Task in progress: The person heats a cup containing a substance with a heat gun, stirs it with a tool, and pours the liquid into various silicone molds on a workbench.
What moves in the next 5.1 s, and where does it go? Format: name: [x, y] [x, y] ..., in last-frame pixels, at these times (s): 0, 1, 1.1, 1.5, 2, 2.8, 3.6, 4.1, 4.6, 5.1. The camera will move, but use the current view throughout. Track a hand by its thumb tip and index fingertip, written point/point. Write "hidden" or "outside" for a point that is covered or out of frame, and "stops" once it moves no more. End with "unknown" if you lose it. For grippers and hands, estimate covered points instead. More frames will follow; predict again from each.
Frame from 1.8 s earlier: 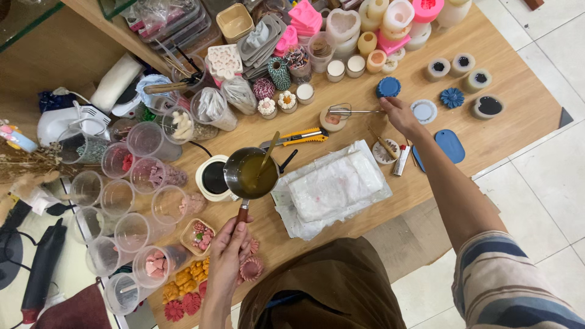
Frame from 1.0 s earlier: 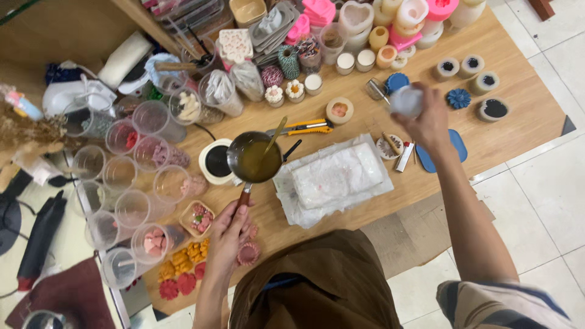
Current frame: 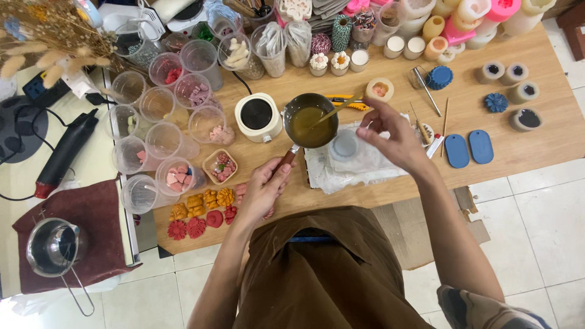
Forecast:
small steel saucepan with wooden handle: [311, 122] [329, 122] [329, 122] [329, 122] [330, 123] [336, 120] [337, 121] [339, 120] stops
long gold spoon: [333, 111] [343, 133] [345, 134] [350, 129] [359, 125] [373, 120] stops
left hand: [289, 166]/[295, 167] [302, 163]/[304, 161] [303, 164]/[304, 160] [301, 162]/[302, 160] [304, 162]/[303, 159] [311, 158]/[308, 149] stops
right hand: [356, 137]/[364, 104] [370, 128]/[360, 126] [374, 128]/[362, 127] [381, 125]/[371, 124] [384, 120]/[376, 117] [404, 119]/[393, 116] [401, 119]/[389, 116] [397, 119]/[387, 114] [402, 118]/[392, 115] [405, 117]/[394, 115]

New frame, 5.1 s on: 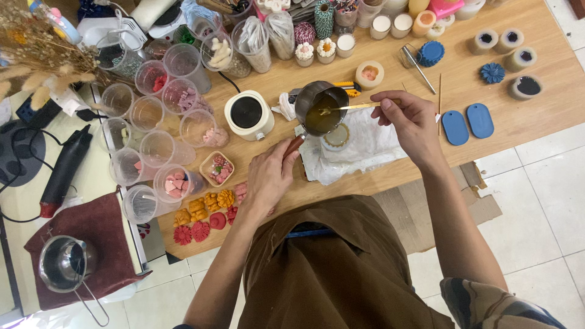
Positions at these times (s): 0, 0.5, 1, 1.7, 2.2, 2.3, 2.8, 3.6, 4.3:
small steel saucepan with wooden handle: [322, 109] [323, 109] [323, 108] [325, 108] [326, 106] [325, 105] [314, 103] [239, 119] [234, 110]
long gold spoon: [351, 108] [352, 109] [352, 108] [350, 106] [348, 107] [349, 107] [344, 102] [270, 116] [262, 102]
left hand: [297, 152]/[291, 139] [298, 153]/[291, 140] [298, 151]/[292, 138] [299, 151]/[293, 138] [299, 150]/[294, 139] [300, 150]/[294, 139] [287, 147]/[290, 145] [236, 163]/[243, 161] [237, 145]/[244, 143]
right hand: [383, 100]/[373, 98] [384, 101]/[374, 98] [383, 101]/[373, 98] [382, 98]/[371, 95] [382, 98]/[371, 96] [382, 99]/[373, 97] [372, 84]/[357, 88] [360, 111]/[360, 106] [362, 114]/[361, 111]

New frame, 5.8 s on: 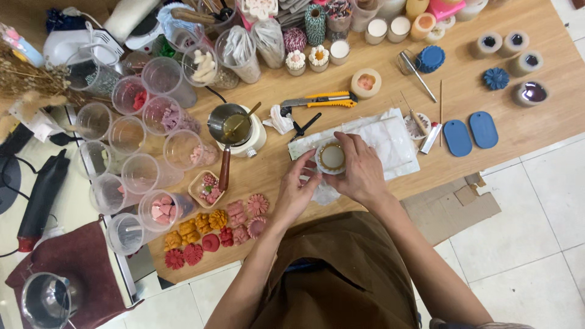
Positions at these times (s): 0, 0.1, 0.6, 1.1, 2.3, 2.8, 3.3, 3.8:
round translucent fluted silicone mold: [332, 157] [332, 158] [332, 156] [331, 157] [382, 136] [444, 129] [499, 131] [513, 129]
left hand: [320, 177]/[314, 151] [321, 176]/[315, 151] [320, 175]/[316, 150] [311, 181]/[313, 153] [332, 162]/[337, 140] [350, 143]/[353, 127] [384, 113]/[388, 97] [401, 110]/[403, 94]
right hand: [326, 179]/[338, 133] [326, 177]/[337, 136] [325, 176]/[337, 135] [325, 176]/[332, 137] [371, 154]/[384, 114] [429, 146]/[456, 108] [478, 143]/[516, 113] [497, 137]/[532, 116]

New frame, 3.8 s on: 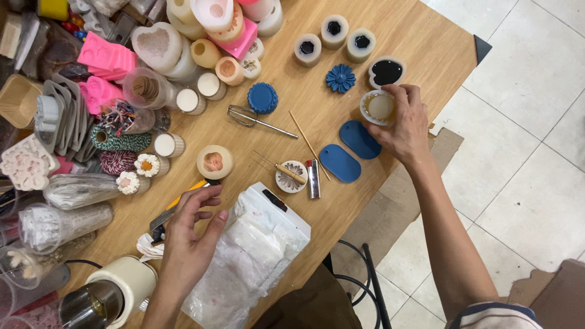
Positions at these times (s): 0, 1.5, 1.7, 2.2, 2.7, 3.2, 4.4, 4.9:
small steel saucepan with wooden handle: [91, 306] [91, 306] [91, 306] [111, 297] [108, 295] [274, 220] [327, 136] [332, 125]
long gold spoon: hidden hidden hidden [126, 273] [118, 264] [294, 217] [364, 149] [386, 145]
round translucent fluted silicone mold: [378, 107] [372, 153] stops
left hand: [224, 212]/[219, 188] [172, 272]/[167, 250] outside/[119, 318] outside outside [240, 306]/[235, 282] [295, 183]/[292, 166] [304, 175]/[302, 156]
right hand: [368, 126]/[385, 87] [340, 163]/[365, 139] [300, 204]/[306, 190] [222, 289]/[229, 279] [208, 324]/[204, 302] [321, 251]/[319, 218] [408, 152]/[396, 148] [438, 154]/[427, 148]

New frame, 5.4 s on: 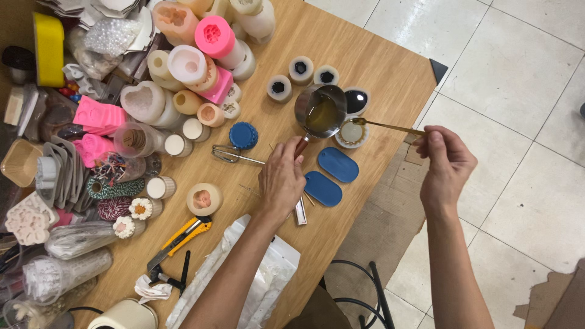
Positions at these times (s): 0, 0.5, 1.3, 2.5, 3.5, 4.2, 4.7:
small steel saucepan with wooden handle: [321, 111] [326, 112] [329, 114] [333, 115] [329, 115] [323, 113] [332, 119]
long gold spoon: [388, 127] [359, 123] [370, 120] [366, 122] [364, 117] [393, 129] [369, 119]
left hand: [301, 157]/[298, 139] [304, 158]/[303, 139] [307, 160]/[306, 140] [310, 160]/[309, 142] [308, 161]/[306, 142] [306, 158]/[304, 142] [310, 164]/[310, 143]
right hand: [432, 133]/[424, 130] [395, 119]/[387, 117] [408, 128]/[400, 123] [397, 121]/[389, 118] [393, 115]/[385, 111] [440, 132]/[428, 129] [406, 113]/[396, 110]

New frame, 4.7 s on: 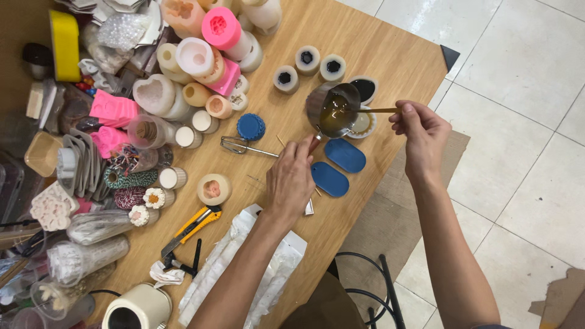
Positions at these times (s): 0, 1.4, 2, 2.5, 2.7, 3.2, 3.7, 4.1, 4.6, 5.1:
small steel saucepan with wooden handle: [333, 111] [323, 109] [323, 110] [326, 110] [322, 110] [332, 111] [325, 113] [320, 113] [330, 112] [314, 109]
long gold spoon: [370, 111] [374, 113] [376, 112] [372, 118] [394, 117] [370, 112] [378, 119] [393, 114] [355, 120] [389, 120]
left hand: [310, 157]/[310, 135] [303, 155]/[301, 138] [303, 157]/[301, 140] [305, 157]/[304, 139] [301, 156]/[299, 138] [311, 157]/[310, 139] [305, 157]/[304, 140] [301, 158]/[300, 140] [308, 159]/[308, 142] [296, 155]/[293, 139]
right hand: [408, 104]/[397, 101] [415, 108]/[406, 106] [420, 110]/[411, 107] [413, 112]/[403, 111] [437, 116]/[428, 113] [409, 110]/[400, 108] [418, 115]/[408, 114] [433, 117]/[424, 114] [392, 109]/[382, 111] [429, 121]/[420, 119]

